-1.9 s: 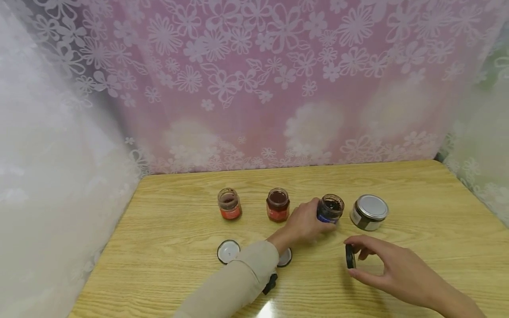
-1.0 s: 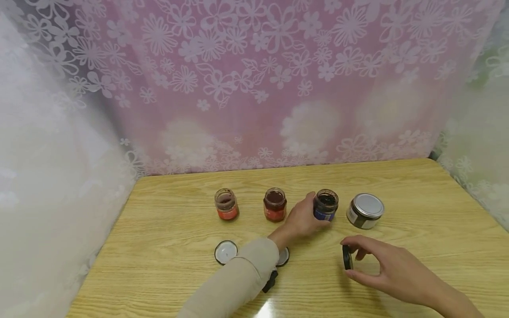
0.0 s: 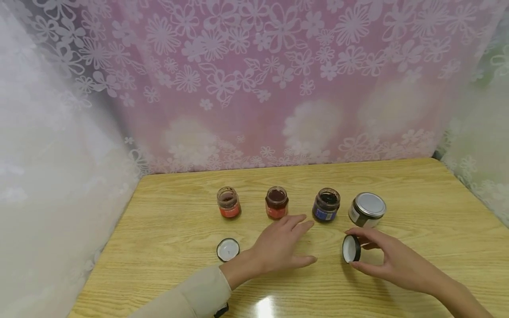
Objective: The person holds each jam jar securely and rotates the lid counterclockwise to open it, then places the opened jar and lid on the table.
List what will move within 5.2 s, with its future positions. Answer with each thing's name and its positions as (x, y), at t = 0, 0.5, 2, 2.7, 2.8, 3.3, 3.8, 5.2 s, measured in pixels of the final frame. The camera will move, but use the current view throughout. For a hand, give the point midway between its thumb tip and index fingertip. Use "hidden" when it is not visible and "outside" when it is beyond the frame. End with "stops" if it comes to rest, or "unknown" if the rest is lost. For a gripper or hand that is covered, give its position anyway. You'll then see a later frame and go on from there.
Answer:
black lid with white inside: (351, 249) (346, 253) (330, 260) stops
left hand: (320, 239) (312, 250) (305, 253) (304, 252) (305, 251) (316, 246) (339, 249) (363, 227)
right hand: (353, 247) (348, 250) (336, 261) (335, 254) (336, 254) (354, 244) (377, 226) (395, 217)

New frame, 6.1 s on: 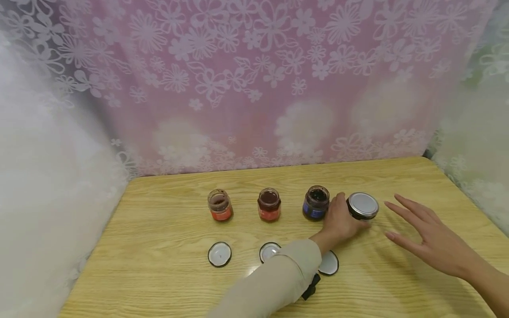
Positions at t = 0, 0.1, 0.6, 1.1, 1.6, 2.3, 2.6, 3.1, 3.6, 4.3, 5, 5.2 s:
wide jam jar with black and white label: (360, 213) (361, 213) (363, 215) (366, 214) (363, 226) (343, 232) (346, 240) (337, 241) (334, 244) (335, 252) stops
silver jar lid: (363, 204) (363, 204) (366, 207) (373, 207) (374, 221) (355, 230) (360, 239) (350, 240) (346, 244) (348, 249) (346, 240) (348, 243)
left hand: (364, 209) (366, 209) (370, 213) (376, 213) (373, 225) (355, 233) (357, 241) (348, 242) (345, 247) (346, 255) (348, 249) (348, 250)
right hand: (391, 218) (392, 219) (396, 215) (401, 209) (397, 207) (375, 216) (366, 222) (355, 228) (343, 233) (347, 241) (341, 229) (341, 231)

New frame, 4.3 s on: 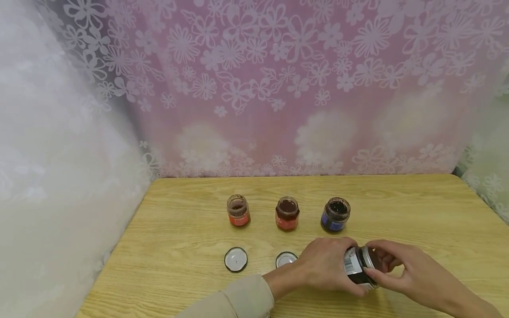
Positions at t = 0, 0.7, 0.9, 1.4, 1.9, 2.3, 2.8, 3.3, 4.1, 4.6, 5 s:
wide jam jar with black and white label: (356, 266) (355, 260) (355, 262) (358, 268) (361, 272) (362, 259) (373, 251) (378, 250) (384, 246) (387, 240) (386, 231)
silver jar lid: (371, 263) (369, 254) (370, 256) (376, 263) (392, 264) (412, 248) (431, 252) (429, 261) (425, 277) (417, 287) (414, 287)
left hand: (367, 270) (370, 264) (370, 265) (373, 270) (374, 273) (373, 260) (381, 253) (383, 253) (388, 250) (389, 246) (388, 237)
right hand: (369, 256) (362, 242) (362, 245) (366, 253) (376, 253) (404, 235) (434, 237) (433, 246) (429, 265) (419, 276) (414, 278)

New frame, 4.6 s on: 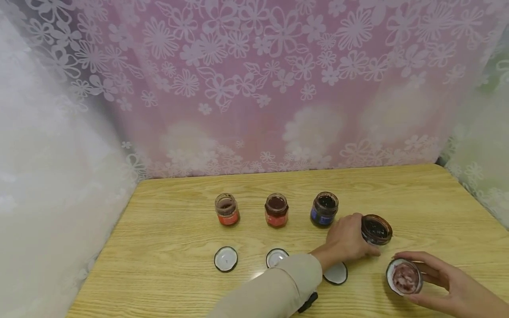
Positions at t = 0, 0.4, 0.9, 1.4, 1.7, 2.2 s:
wide jam jar with black and white label: (375, 232) (374, 224) stops
left hand: (377, 239) (376, 229) (374, 219) (376, 232) (370, 249) (329, 259)

